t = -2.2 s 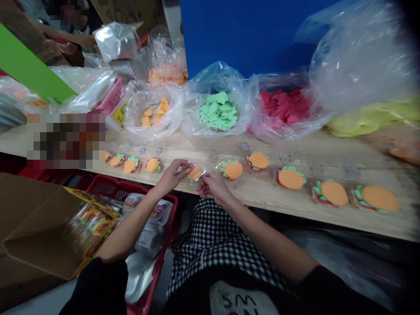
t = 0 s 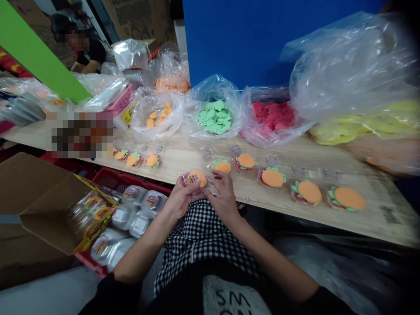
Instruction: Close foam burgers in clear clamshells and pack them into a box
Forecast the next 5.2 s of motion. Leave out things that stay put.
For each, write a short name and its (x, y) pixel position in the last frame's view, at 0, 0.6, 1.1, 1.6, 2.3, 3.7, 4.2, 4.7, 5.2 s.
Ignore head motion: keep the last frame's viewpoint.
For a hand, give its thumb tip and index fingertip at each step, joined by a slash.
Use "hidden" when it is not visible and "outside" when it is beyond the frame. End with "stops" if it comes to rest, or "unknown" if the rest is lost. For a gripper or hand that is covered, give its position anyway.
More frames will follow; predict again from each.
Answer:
foam burger in clear clamshell: (197, 181) (195, 185) (205, 195) (221, 230) (234, 246) (239, 244) (240, 249) (242, 254) (246, 248)
left hand: (200, 184)/(194, 175) (202, 189)/(192, 178) (214, 203)/(203, 186) (225, 247)/(224, 212) (235, 262)/(237, 225) (233, 239)/(234, 237) (238, 241)/(238, 241) (242, 247)/(243, 250) (243, 241)/(243, 241)
right hand: (204, 188)/(205, 179) (219, 180)/(215, 181) (216, 184)/(218, 193) (227, 223)/(232, 233) (234, 237)/(239, 245) (246, 243)/(252, 251) (247, 245)/(255, 253) (248, 254)/(254, 263) (254, 250)/(260, 257)

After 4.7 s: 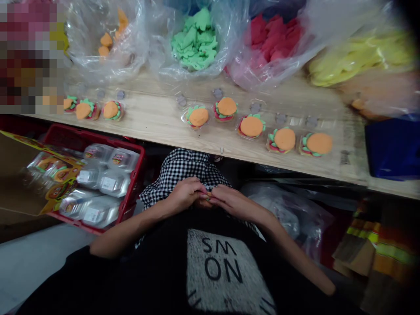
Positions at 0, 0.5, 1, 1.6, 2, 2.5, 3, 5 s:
foam burger in clear clamshell: (205, 200) (209, 195) (204, 192) (205, 195) (206, 194) (205, 191) (205, 174) (216, 138)
left hand: (206, 195)/(206, 196) (207, 190)/(206, 189) (200, 185)/(204, 186) (201, 188)/(205, 190) (209, 191)/(210, 192) (204, 187)/(205, 188) (206, 177)/(207, 161) (214, 139)/(216, 129)
right hand: (209, 200)/(214, 206) (215, 196)/(220, 201) (215, 194)/(219, 196) (213, 195)/(218, 200) (212, 194)/(217, 199) (210, 188)/(216, 196) (229, 162)/(223, 172) outside

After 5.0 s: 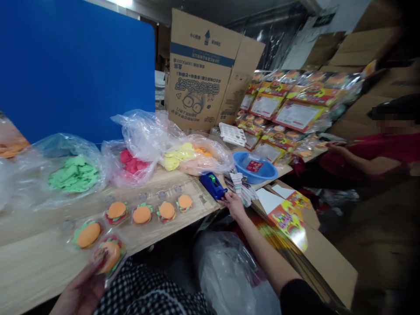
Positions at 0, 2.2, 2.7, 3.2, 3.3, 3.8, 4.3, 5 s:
foam burger in clear clamshell: outside outside outside outside outside outside (6, 289) (6, 298)
right hand: (226, 193)/(228, 198) outside unknown

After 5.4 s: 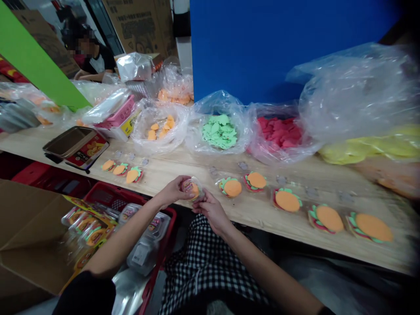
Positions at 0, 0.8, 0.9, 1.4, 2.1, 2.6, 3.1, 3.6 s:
foam burger in clear clamshell: (193, 191) (215, 204) (216, 206) (220, 208) (226, 211) (226, 213) (235, 219) (243, 247)
left hand: (195, 197)/(193, 179) (210, 198)/(206, 188) (215, 201)/(208, 190) (220, 205)/(223, 204) (230, 213)/(230, 207) (232, 215)/(225, 207) (251, 229)/(236, 210) (263, 278)/(249, 235)
right hand: (198, 204)/(199, 188) (226, 203)/(222, 191) (229, 205)/(227, 190) (240, 207)/(230, 196) (237, 228)/(231, 200) (251, 229)/(242, 200) (255, 211)/(252, 218) (263, 247)/(267, 255)

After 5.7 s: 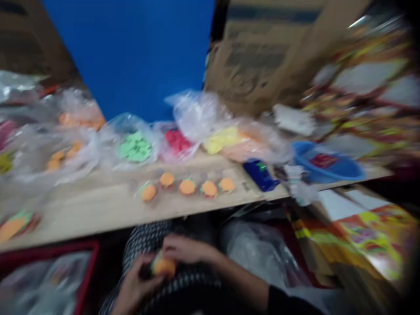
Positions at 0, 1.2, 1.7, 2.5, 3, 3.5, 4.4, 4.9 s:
foam burger in clear clamshell: (163, 266) (157, 288) (157, 282) (147, 279) (141, 286) (146, 291) (140, 293) (138, 257)
right hand: (164, 258)/(168, 261) (150, 282)/(161, 283) (155, 282)/(163, 280) (151, 269)/(156, 264) (146, 275)/(152, 274) (148, 278)/(153, 279) (146, 278)/(152, 277) (155, 231)/(156, 242)

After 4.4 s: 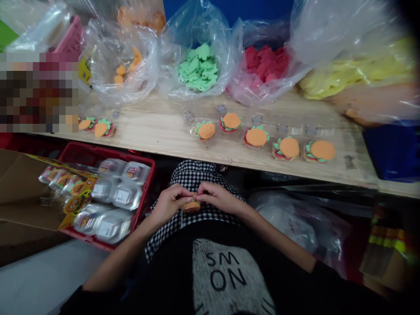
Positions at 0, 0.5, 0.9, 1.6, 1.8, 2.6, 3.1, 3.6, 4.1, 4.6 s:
foam burger in clear clamshell: (191, 205) (192, 181) (208, 176) (227, 142) (227, 140) (221, 122) (204, 128) (175, 130) (149, 139) (19, 197)
left hand: (191, 199)/(192, 198) (188, 179)/(191, 170) (207, 176)/(207, 165) (225, 145)/(225, 133) (226, 142)/(225, 130) (224, 118)/(223, 112) (206, 123)/(203, 122) (170, 126)/(168, 124) (142, 138)/(145, 132) (22, 200)/(10, 191)
right hand: (197, 198)/(201, 199) (212, 165)/(210, 175) (223, 164)/(223, 173) outside outside unknown

